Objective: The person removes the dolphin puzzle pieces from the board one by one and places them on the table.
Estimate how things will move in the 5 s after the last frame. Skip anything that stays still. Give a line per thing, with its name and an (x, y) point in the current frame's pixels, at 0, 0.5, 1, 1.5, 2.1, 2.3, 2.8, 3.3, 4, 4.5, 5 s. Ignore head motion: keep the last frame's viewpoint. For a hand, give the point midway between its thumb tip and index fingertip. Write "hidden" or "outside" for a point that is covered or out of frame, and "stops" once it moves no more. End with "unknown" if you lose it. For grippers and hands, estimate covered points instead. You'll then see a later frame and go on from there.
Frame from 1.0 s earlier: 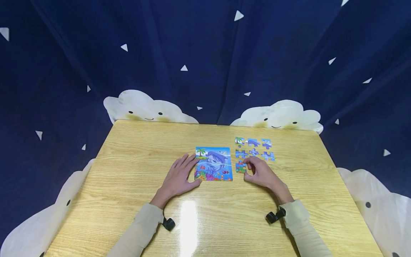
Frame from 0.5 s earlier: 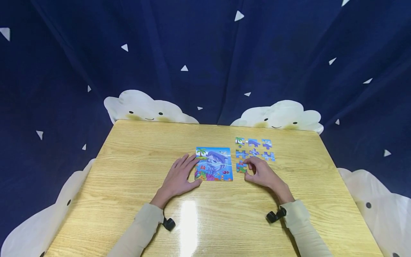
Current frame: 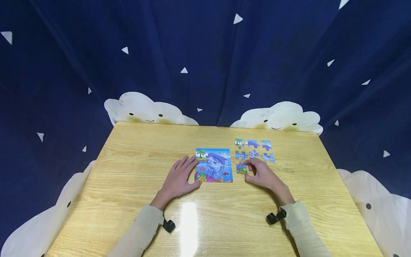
right hand: (246, 171) (246, 171) (242, 170) (221, 173) (215, 177) (215, 176) (215, 176) (216, 177) (213, 177) (214, 178) (216, 179)

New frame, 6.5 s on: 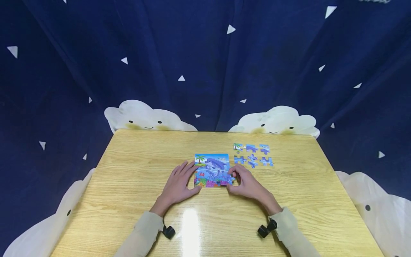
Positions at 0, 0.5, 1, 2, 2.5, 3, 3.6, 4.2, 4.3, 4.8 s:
puzzle piece with pink coral: (226, 180) (238, 178) (251, 176) (256, 174) stops
right hand: (230, 181) (242, 179) (254, 177) (260, 175) (260, 175) (251, 174) (229, 181) (224, 177) stops

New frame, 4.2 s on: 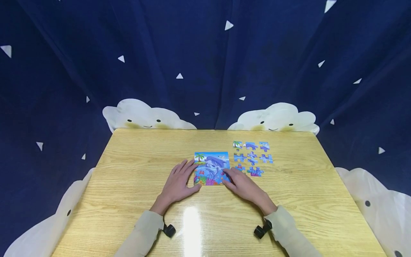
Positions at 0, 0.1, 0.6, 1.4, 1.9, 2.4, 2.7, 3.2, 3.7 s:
blue puzzle piece with red fish: (225, 179) (225, 179) (223, 179) (219, 181) (219, 181) (221, 181) (224, 180) (236, 175) (252, 171)
right hand: (224, 175) (224, 174) (222, 176) (220, 181) (220, 182) (222, 182) (226, 180) (238, 175) (255, 170)

